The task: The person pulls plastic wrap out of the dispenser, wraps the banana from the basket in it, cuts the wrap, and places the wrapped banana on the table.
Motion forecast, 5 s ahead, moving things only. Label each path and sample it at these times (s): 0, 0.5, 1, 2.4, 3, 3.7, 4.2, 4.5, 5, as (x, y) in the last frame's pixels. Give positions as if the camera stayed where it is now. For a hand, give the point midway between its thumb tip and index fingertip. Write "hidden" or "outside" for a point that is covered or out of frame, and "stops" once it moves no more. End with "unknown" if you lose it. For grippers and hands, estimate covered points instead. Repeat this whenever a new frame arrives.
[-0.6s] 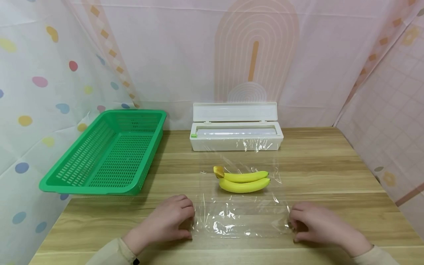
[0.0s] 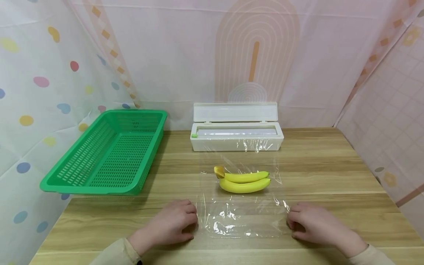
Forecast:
clear plastic wrap sheet: (242, 197) (242, 196) (242, 192) (242, 177) (242, 174) stops
left hand: (184, 230) (186, 224) (183, 220) (186, 186) (188, 177) (191, 168) (193, 163) stops
right hand: (283, 230) (284, 227) (280, 219) (281, 187) (283, 182) (283, 178) (282, 175) (280, 173) (276, 173)

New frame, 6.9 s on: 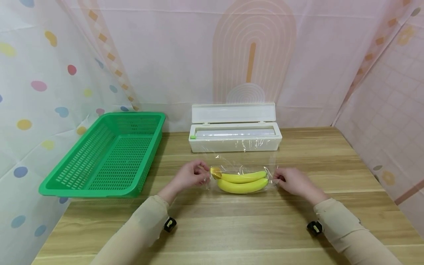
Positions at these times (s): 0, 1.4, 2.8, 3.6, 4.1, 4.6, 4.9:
left hand: (199, 175) (185, 178) (210, 175) (210, 174) (208, 171) (207, 164) (207, 161)
right hand: (265, 181) (273, 180) (256, 186) (254, 181) (254, 178) (253, 171) (252, 167)

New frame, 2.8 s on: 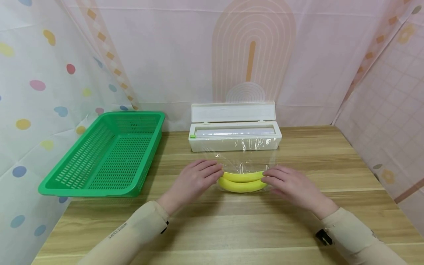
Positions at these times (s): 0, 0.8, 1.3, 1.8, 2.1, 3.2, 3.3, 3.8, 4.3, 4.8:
yellow banana bunch: (242, 182) (242, 181) (241, 180) (240, 178) (240, 177) (238, 173) (238, 173) (238, 170) (237, 169) (237, 166)
clear plastic wrap sheet: (240, 171) (240, 170) (239, 169) (239, 168) (238, 167) (237, 165) (237, 165) (237, 163) stops
left hand: (209, 174) (210, 173) (208, 170) (207, 164) (207, 160) (206, 154) (206, 154) (206, 152) stops
right hand: (256, 185) (254, 180) (254, 178) (253, 170) (252, 166) (250, 157) (249, 157) (248, 154) (247, 153) (247, 151)

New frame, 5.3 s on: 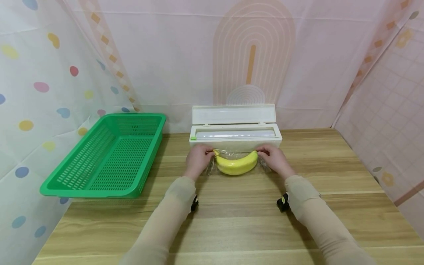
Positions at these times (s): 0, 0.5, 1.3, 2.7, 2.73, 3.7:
left hand: (205, 151) (205, 152) (199, 156) (187, 138) (187, 138) unknown

